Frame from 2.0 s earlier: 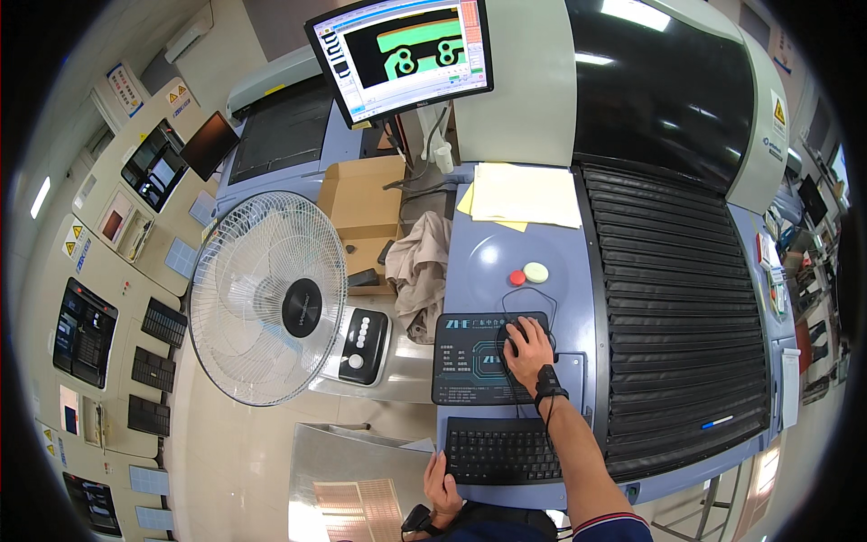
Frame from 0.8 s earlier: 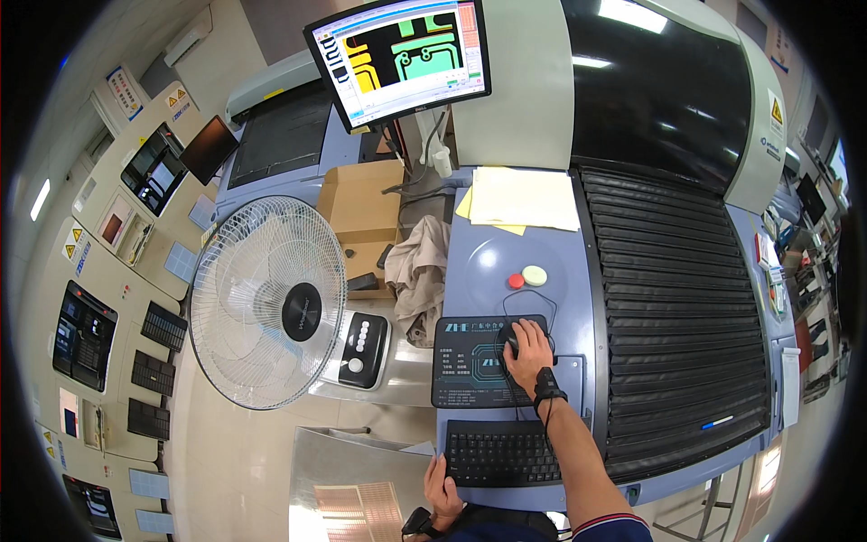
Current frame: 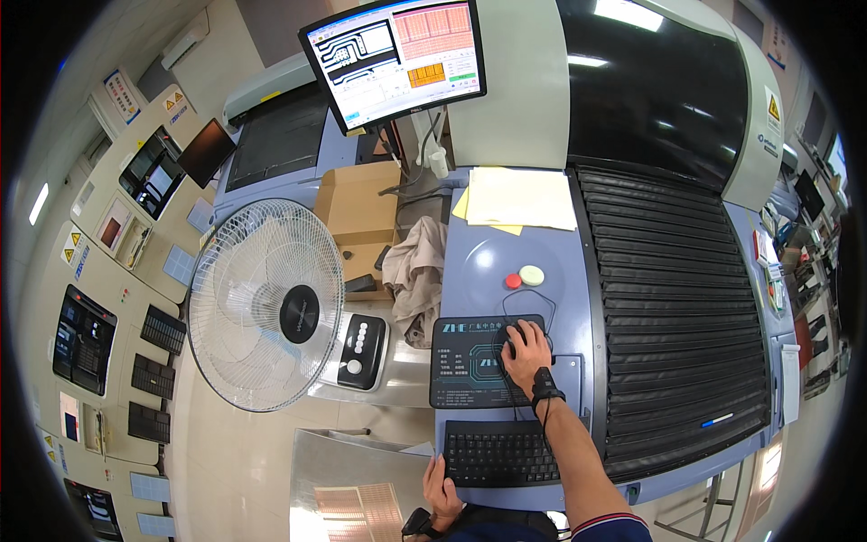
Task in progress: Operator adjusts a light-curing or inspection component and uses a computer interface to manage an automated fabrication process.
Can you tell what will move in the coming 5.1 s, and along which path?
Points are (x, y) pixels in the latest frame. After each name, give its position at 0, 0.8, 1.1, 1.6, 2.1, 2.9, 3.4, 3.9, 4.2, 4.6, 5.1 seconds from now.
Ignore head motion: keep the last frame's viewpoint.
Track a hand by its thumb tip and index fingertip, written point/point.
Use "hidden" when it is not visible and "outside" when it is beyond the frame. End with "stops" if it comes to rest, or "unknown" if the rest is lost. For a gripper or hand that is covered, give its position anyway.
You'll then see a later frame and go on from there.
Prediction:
left hand: (448, 479)/(441, 458) (448, 480)/(441, 459) (448, 480)/(441, 459) (449, 477)/(439, 456) (441, 459)/(428, 447) unknown
right hand: (508, 344)/(511, 327) (505, 348)/(506, 332) (506, 345)/(507, 329) (505, 343)/(508, 327) (491, 341)/(493, 326) (502, 343)/(505, 327) (502, 340)/(506, 321) (502, 339)/(512, 321) (503, 340)/(512, 321) (503, 339)/(511, 318) (510, 338)/(516, 317)

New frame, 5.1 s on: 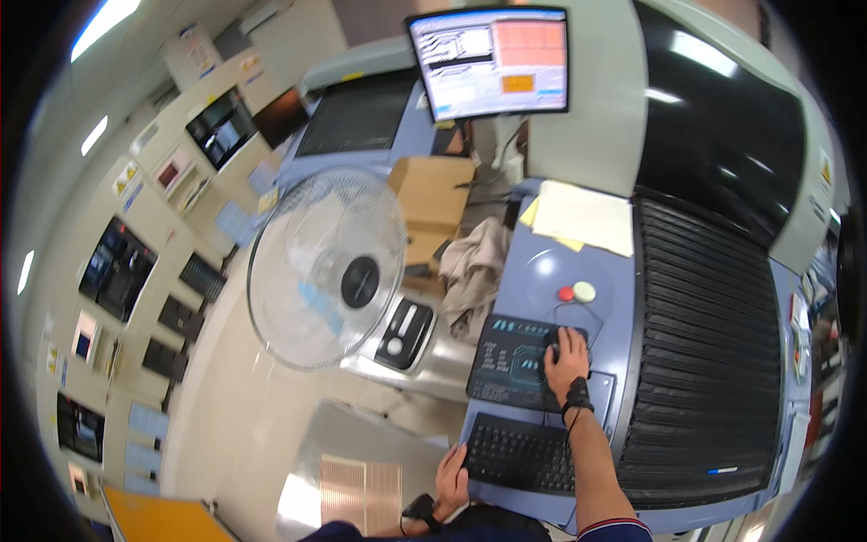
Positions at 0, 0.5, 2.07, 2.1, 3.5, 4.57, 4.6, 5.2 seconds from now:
left hand: (461, 469)/(460, 448) outside (469, 479)/(463, 454) (468, 479)/(462, 454) unknown

